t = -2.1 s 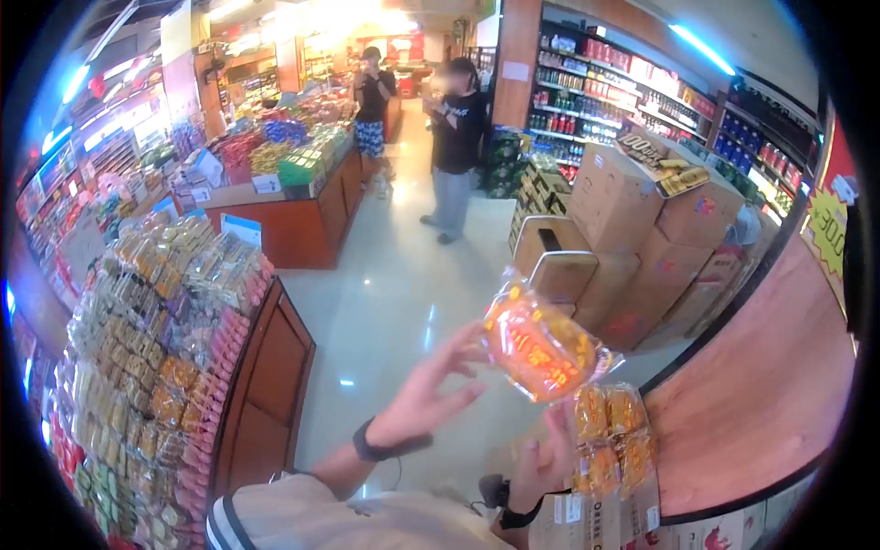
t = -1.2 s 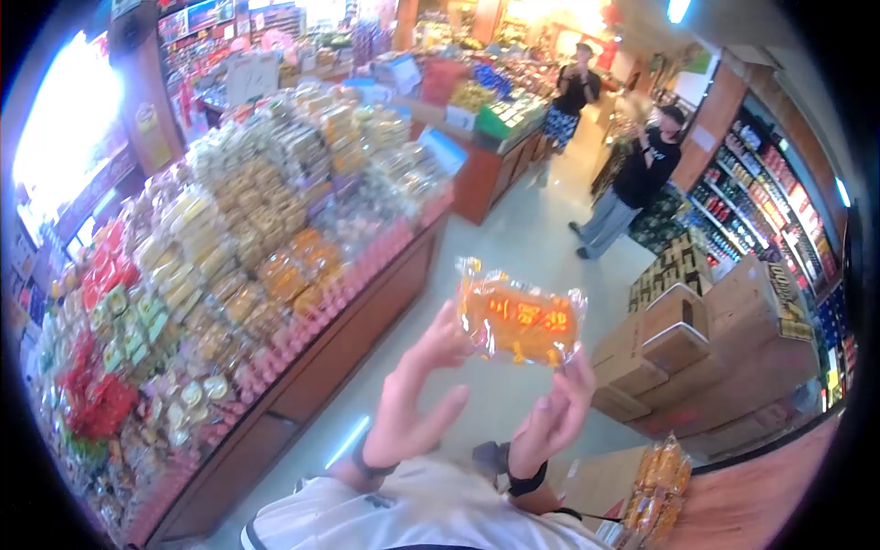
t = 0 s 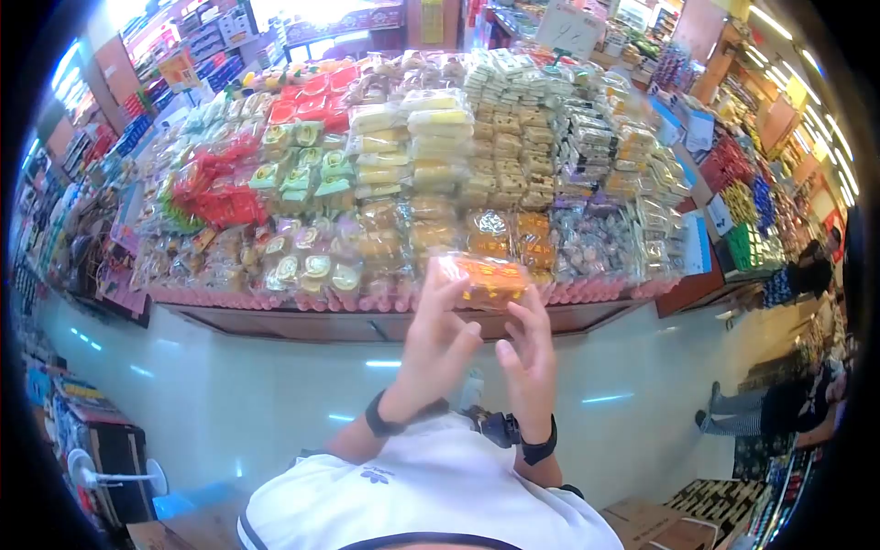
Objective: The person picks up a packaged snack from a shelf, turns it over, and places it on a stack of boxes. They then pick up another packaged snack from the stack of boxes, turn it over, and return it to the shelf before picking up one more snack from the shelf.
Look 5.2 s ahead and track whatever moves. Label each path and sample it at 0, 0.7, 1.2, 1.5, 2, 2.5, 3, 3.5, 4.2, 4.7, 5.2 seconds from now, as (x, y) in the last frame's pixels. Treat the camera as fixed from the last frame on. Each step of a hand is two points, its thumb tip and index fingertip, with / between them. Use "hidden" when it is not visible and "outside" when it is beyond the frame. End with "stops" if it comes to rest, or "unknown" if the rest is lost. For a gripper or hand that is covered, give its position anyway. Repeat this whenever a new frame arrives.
orange bread in clear wrapper: (484, 279) (516, 299) (486, 222) stops
left hand: (469, 326)/(464, 276) (551, 284)/(544, 264) (488, 208)/(474, 192) (512, 214)/(502, 195) (619, 229)/(620, 209) (497, 237)/(492, 219) (402, 242)/(395, 226) (427, 252)/(431, 239) (480, 296)/(494, 285) (563, 410)/(575, 400) outside
right hand: (500, 344)/(512, 305) (566, 298)/(566, 282) (583, 232)/(581, 223) (605, 250)/(605, 242) (694, 322)/(692, 315) (582, 244)/(582, 234) (492, 223)/(492, 222) (537, 269)/(539, 264) (556, 390)/(563, 379) (604, 517)/(611, 507) outside

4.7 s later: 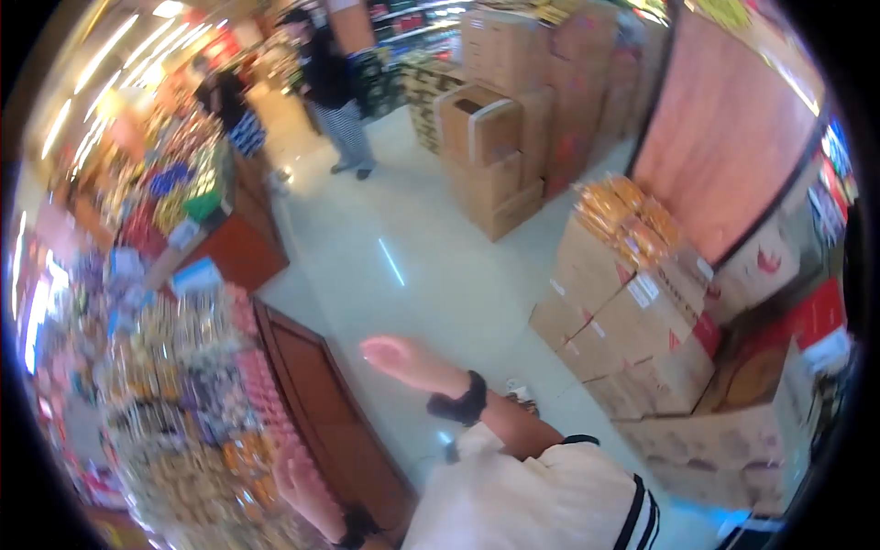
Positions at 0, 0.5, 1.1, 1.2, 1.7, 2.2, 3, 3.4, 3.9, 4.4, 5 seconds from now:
orange bread in clear wrapper: (600, 210) (600, 210) (599, 211) (599, 213) (592, 206) (548, 186) (516, 195) (422, 257) (312, 354) (283, 527) (233, 518)
left hand: (290, 462)/(285, 447) (494, 259)/(490, 249) (508, 207)/(508, 204) (510, 190)/(512, 187) (510, 191)/(514, 182) (524, 166)/(507, 160) (504, 180)/(488, 176) (403, 271)/(387, 267) (303, 436)/(288, 419) outside outside
right hand: (370, 355)/(364, 346) (623, 262)/(615, 257) (618, 219)/(600, 222) (614, 220)/(599, 220) (597, 211)/(597, 208) (585, 186)/(586, 170) (543, 178)/(533, 184) (459, 228)/(447, 222) (332, 332)/(318, 317) (257, 520)/(238, 517) (220, 479)/(215, 483)

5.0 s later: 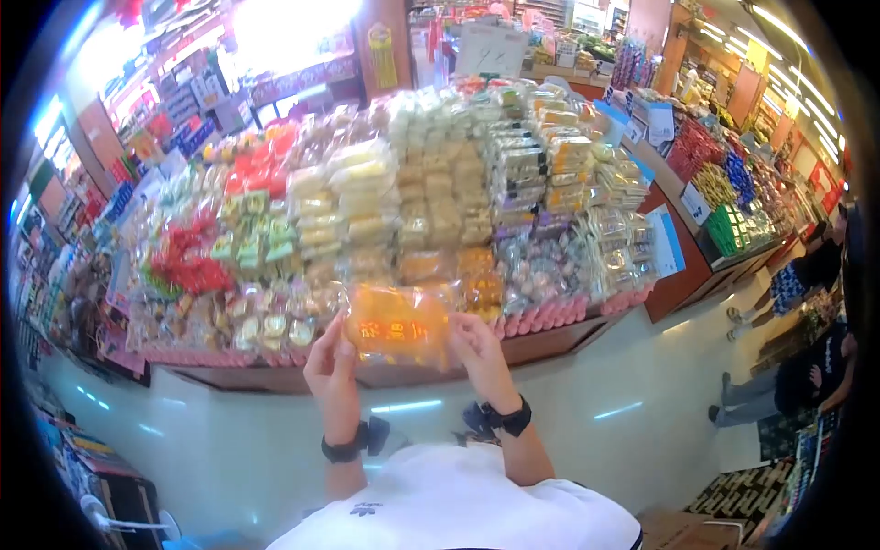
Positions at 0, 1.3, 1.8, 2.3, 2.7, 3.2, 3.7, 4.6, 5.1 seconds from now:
orange bread in clear wrapper: (399, 323) (474, 258) stops
left hand: (344, 347)/(336, 322) (458, 262)/(455, 253) (423, 233)/(424, 219) (457, 222)/(467, 195) (518, 362)/(543, 300) outside/(578, 545) outside outside outside
right hand: (453, 335)/(448, 315) (492, 263)/(495, 255) (519, 259)/(531, 252) (572, 283)/(608, 269) (610, 486)/(648, 490) outside outside outside unknown

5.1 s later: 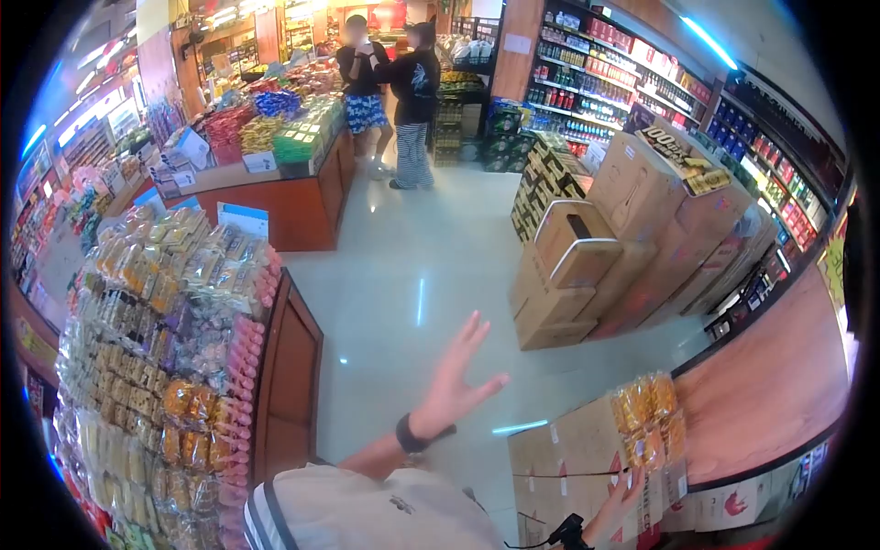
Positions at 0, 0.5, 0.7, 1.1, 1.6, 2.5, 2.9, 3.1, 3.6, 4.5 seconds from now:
orange bread packet with white label: (645, 448) (645, 448) (645, 448) (645, 448) (645, 448) (645, 448) (644, 448) (606, 446) (510, 509) (322, 458)
left hand: (502, 380)/(488, 323) (500, 335)/(486, 287) (526, 334)/(513, 286) (604, 343)/(604, 299) (667, 405)/(669, 373) (661, 441)/(664, 437) (644, 441)/(648, 439) (619, 453)/(627, 438) (502, 535)/(488, 512) (320, 484)/(300, 460)
right hand: (627, 476)/(643, 465) (618, 434)/(633, 424) (631, 422)/(644, 413) (675, 424)/(683, 416) (669, 439)/(674, 433) (658, 426)/(662, 419) (635, 443)/(637, 434) (613, 459)/(615, 451) (539, 505)/(542, 486) (367, 450)/(368, 426)

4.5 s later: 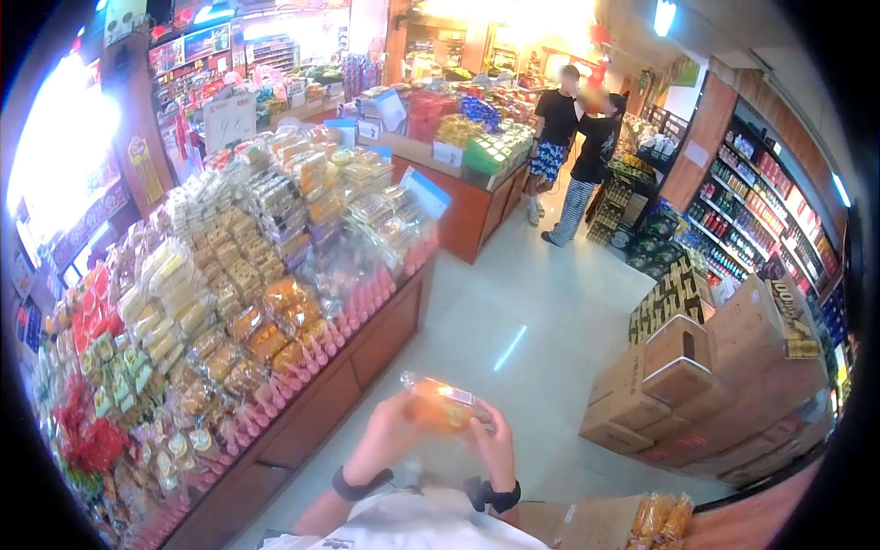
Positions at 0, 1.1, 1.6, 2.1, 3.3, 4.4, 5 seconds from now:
orange bread packet with white label: (441, 407) (280, 321) (241, 311) stops
left hand: (433, 425)/(429, 397) (255, 323)/(247, 311) (232, 317)/(222, 305) (237, 297)/(227, 282) (533, 436)/(551, 408) (660, 430)/(675, 417) (669, 473)/(682, 467)
right hand: (472, 423)/(481, 405) (297, 317)/(298, 311) (247, 314)/(249, 305) (275, 296)/(280, 291) (599, 532)/(608, 524) (657, 514)/(662, 514) (682, 521)/(684, 527)

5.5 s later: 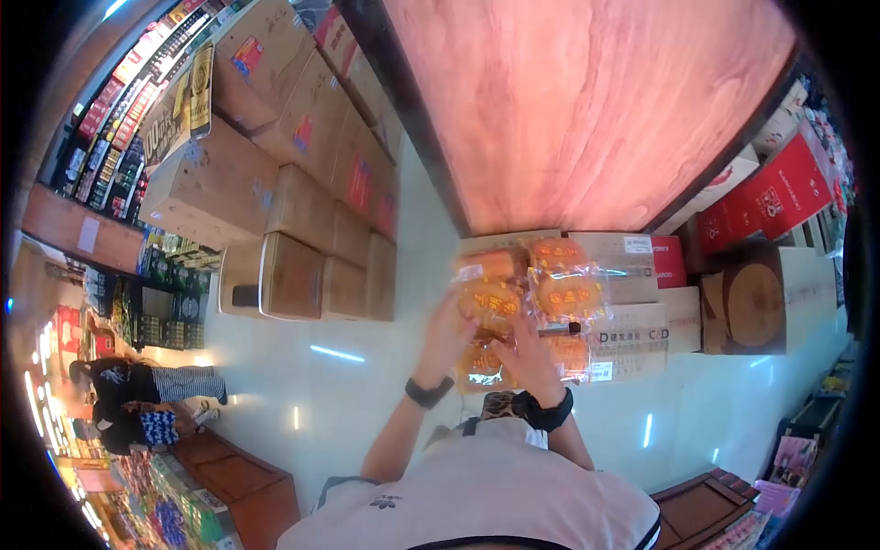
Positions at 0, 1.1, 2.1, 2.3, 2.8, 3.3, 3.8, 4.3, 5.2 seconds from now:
orange bread in clear wrapper: (490, 302) outside outside outside outside stops
left hand: (477, 321)/(461, 291) outside outside outside outside outside outside outside outside
right hand: (499, 344)/(511, 319) outside outside outside outside outside outside outside (531, 516)/(521, 509)

